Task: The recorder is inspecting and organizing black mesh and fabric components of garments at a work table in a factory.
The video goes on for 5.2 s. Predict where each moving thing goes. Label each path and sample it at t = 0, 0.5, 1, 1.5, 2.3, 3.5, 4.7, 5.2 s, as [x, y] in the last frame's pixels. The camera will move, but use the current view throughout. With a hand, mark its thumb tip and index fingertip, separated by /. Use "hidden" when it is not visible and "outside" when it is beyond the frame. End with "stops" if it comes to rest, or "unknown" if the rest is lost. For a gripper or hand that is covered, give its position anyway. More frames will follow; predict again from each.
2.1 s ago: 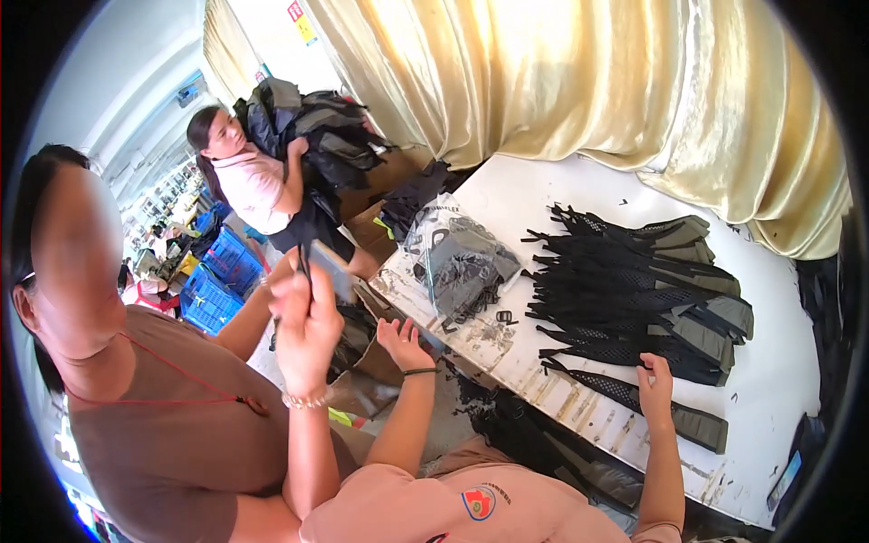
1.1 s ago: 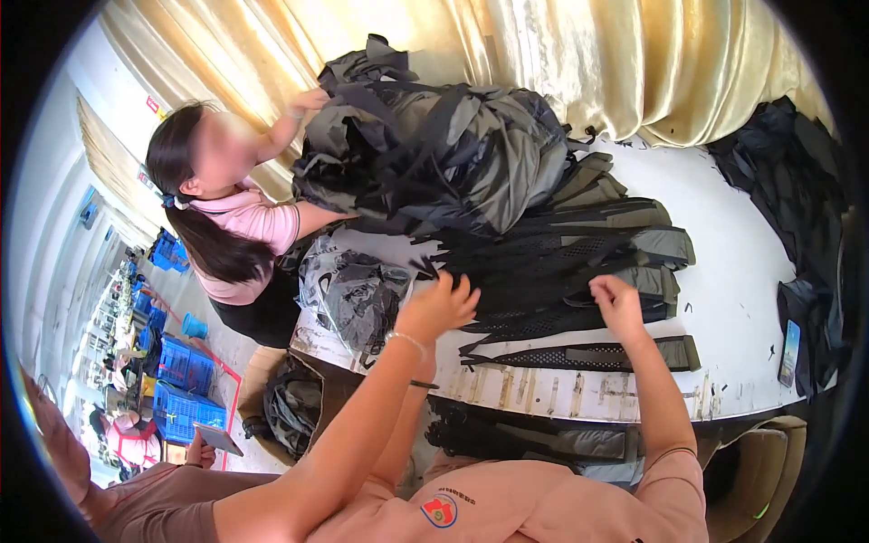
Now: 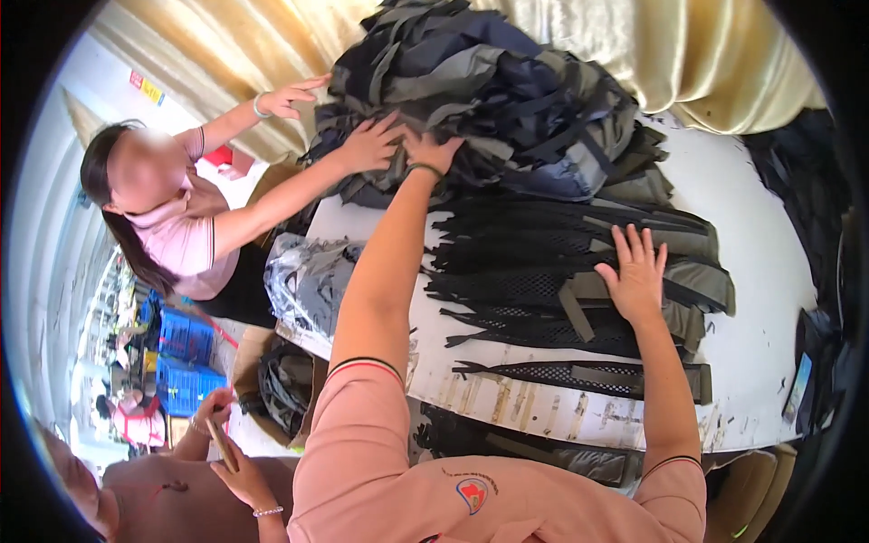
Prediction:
bundle of grey and navy fabric panels: [475, 102] [447, 131] [447, 131] [459, 110] [475, 97] [407, 195] stops
black mesh and grey shoulder strap: [587, 376] [587, 376] [587, 376] [587, 376] [587, 376] [587, 376] [587, 376] [589, 395]
left hand: [453, 140]/[418, 121] [415, 231]/[382, 205] [442, 219]/[393, 187] [479, 151]/[439, 147] [495, 89]/[466, 100] [507, 427]/[515, 411] [479, 475]/[489, 450] [467, 420]/[482, 425]

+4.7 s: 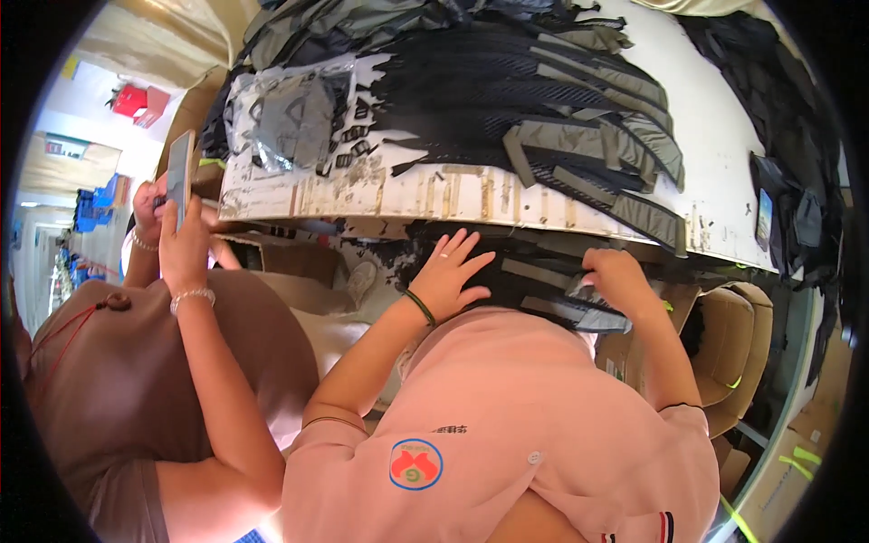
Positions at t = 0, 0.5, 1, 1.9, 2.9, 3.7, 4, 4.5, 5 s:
black mesh and grey shoulder strap: [584, 194] [583, 179] [560, 194] [566, 188] [582, 189] [585, 190] [572, 187] [579, 194] [589, 199]
black plastic buckle: hidden hidden hidden [362, 151] [458, 188] [466, 184] [460, 188] [480, 185] [485, 170]
left hand: [484, 294]/[489, 259] [465, 211]/[479, 223] [442, 180]/[443, 178] [370, 155]/[361, 145] [452, 176]/[465, 167] [458, 177]/[469, 166] [461, 184]/[464, 171] [477, 185]/[485, 172] [481, 167]/[484, 166]
right hand: [586, 274]/[591, 265] [605, 202]/[592, 184] [609, 218]/[599, 194] [457, 188]/[454, 182] [476, 196]/[472, 187] [481, 194]/[477, 191] [482, 194]/[477, 191] [496, 194]/[489, 186] [498, 183]/[496, 175]

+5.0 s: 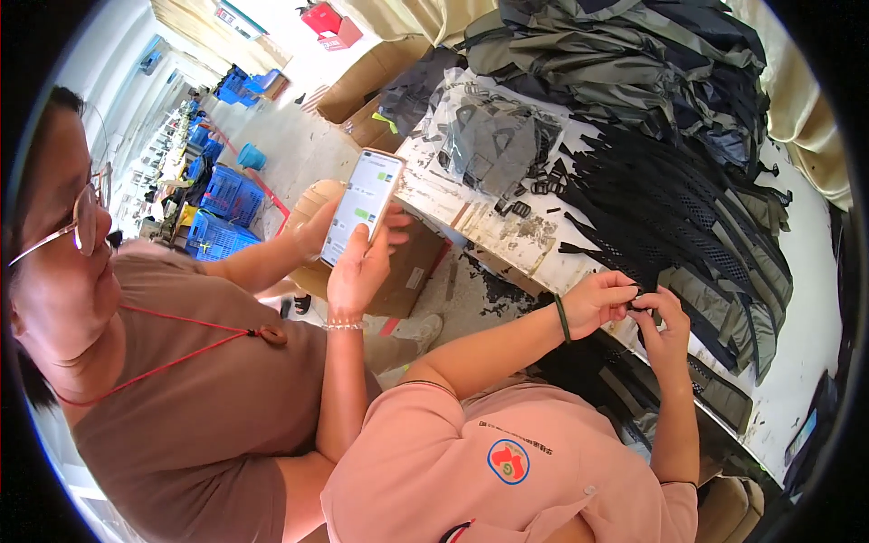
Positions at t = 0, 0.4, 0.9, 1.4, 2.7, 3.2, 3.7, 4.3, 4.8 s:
black mesh and grey shoulder strap: [675, 278] [675, 278] [675, 278] [675, 278] [673, 340] [677, 351] [685, 356] [691, 373] [687, 388]
black plastic buckle: [635, 295] [630, 297] [647, 305] [641, 314] [588, 258] hidden hidden hidden hidden
black plastic buckle: hidden hidden hidden hidden [528, 207] [526, 207] [551, 202] [617, 278] [630, 297]
left hand: [633, 290]/[636, 289] [632, 286]/[629, 285] [635, 314]/[637, 306] [634, 336]/[640, 319] [608, 266]/[603, 262] [527, 221]/[521, 207] [546, 215]/[547, 206] [606, 285]/[612, 271] [610, 301]/[615, 289]
right hand: [639, 313]/[642, 306] [630, 318]/[641, 311] [640, 319]/[657, 314] [657, 311]/[657, 302] [717, 369]/[723, 363] [608, 293]/[607, 284] [610, 283]/[608, 279] [624, 310]/[619, 306] [627, 309]/[618, 310]

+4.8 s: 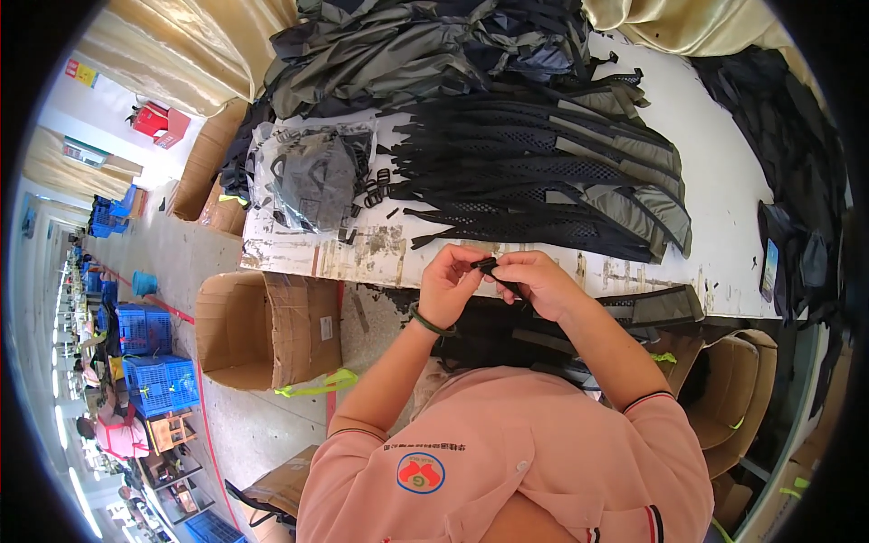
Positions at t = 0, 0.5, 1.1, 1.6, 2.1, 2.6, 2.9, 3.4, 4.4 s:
black mesh and grey shoulder strap: [607, 308] [607, 309] [606, 308] [610, 306] [603, 310] [603, 321] [588, 328] [563, 335] hidden
black mesh and grey shoulder strap: hidden hidden hidden hidden hidden hidden [586, 201] [573, 194] [579, 271]
black plastic buckle: [485, 265] [493, 258] [497, 259] [504, 257] [517, 272] [516, 280] [500, 303] hidden hidden
left hand: [481, 272]/[479, 258] [483, 271]/[486, 259] [486, 273]/[485, 264] [493, 252]/[496, 254] [507, 265]/[502, 264] [512, 299]/[509, 278] [503, 319]/[495, 296] [483, 282]/[488, 264] [382, 197]/[374, 188]
right hand: [500, 270]/[493, 276] [503, 264]/[496, 268] [504, 269]/[502, 267] [513, 278]/[511, 273] [515, 286]/[532, 273] [522, 269]/[522, 267] [508, 265]/[508, 268] [601, 194]/[601, 187] [476, 270]/[474, 266]

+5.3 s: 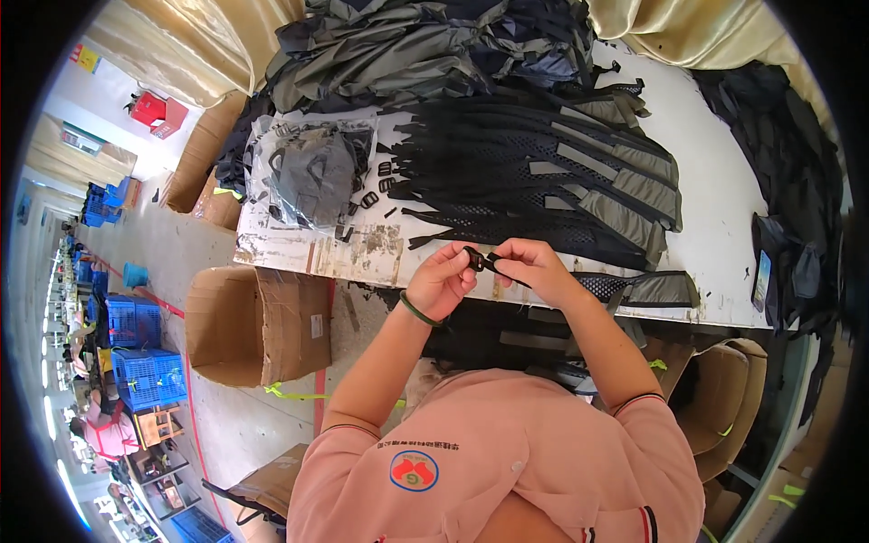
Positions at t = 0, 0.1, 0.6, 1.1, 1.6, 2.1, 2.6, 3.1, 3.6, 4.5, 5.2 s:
black mesh and grey shoulder strap: [597, 286] [599, 290] [603, 296] [603, 293] [603, 293] [594, 284] [592, 284] [594, 297] [556, 332] stops
black mesh and grey shoulder strap: hidden hidden hidden hidden hidden hidden hidden [568, 200] [558, 195] [588, 283] [600, 283]
black plastic buckle: [474, 258] [479, 263] [493, 267] [499, 269] [502, 268] [504, 269] [505, 285] [489, 305] hidden hidden hidden
left hand: [463, 254]/[473, 249] [466, 257]/[476, 253] [482, 257]/[496, 257] [490, 261]/[499, 260] [491, 258]/[499, 259] [499, 262]/[493, 262] [511, 295]/[508, 277] [493, 320]/[490, 306] [492, 222]/[504, 217] [416, 211]/[417, 219] [418, 187]/[412, 182]
right hand: [499, 267]/[493, 265] [501, 271]/[494, 270] [506, 277]/[500, 276] [513, 275]/[512, 268] [513, 282]/[511, 270] [509, 291]/[517, 276] [512, 284]/[526, 275] [517, 260]/[518, 262] [562, 194]/[572, 180] [484, 271]/[483, 262] [490, 268]/[485, 262]

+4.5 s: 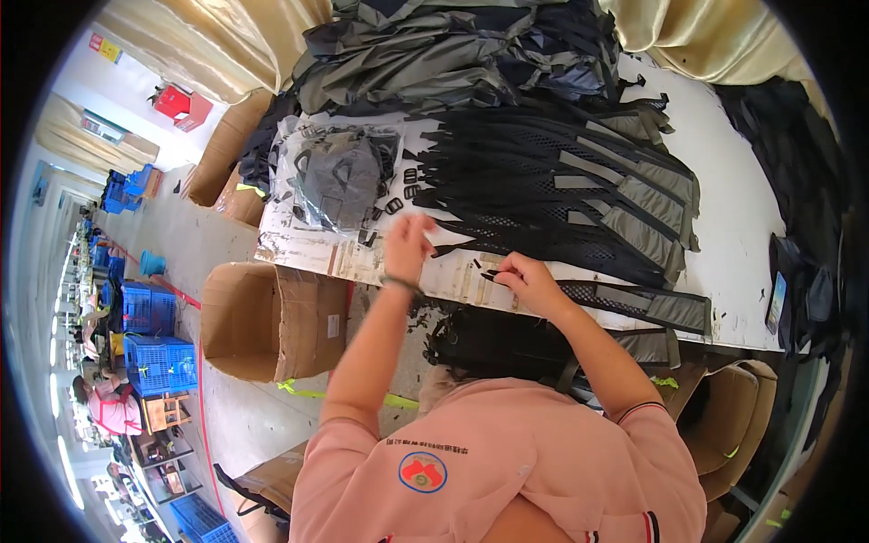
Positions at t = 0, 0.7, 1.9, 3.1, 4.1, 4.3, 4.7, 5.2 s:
black mesh and grey shoulder strap: [600, 296] [612, 296] [616, 316] [608, 303] [607, 311] [563, 335] stops
black mesh and grey shoulder strap: hidden hidden hidden hidden [582, 185] [588, 184] [584, 224] [604, 296]
black plastic buckle: hidden [421, 190] [503, 274] [516, 272] [499, 322] hidden hidden hidden
left hand: [430, 221]/[431, 228] [432, 197]/[426, 191] [493, 283]/[500, 267] [508, 267]/[506, 268] [502, 338]/[501, 313] [452, 334]/[442, 305] [502, 206]/[520, 208] [497, 269]/[492, 266]
right hand: [496, 281]/[496, 272] [502, 279]/[498, 273] [513, 281]/[506, 286] [528, 290]/[529, 285] [543, 256]/[542, 255] [609, 184]/[614, 174] [611, 256]/[610, 244] [538, 287]/[537, 256]

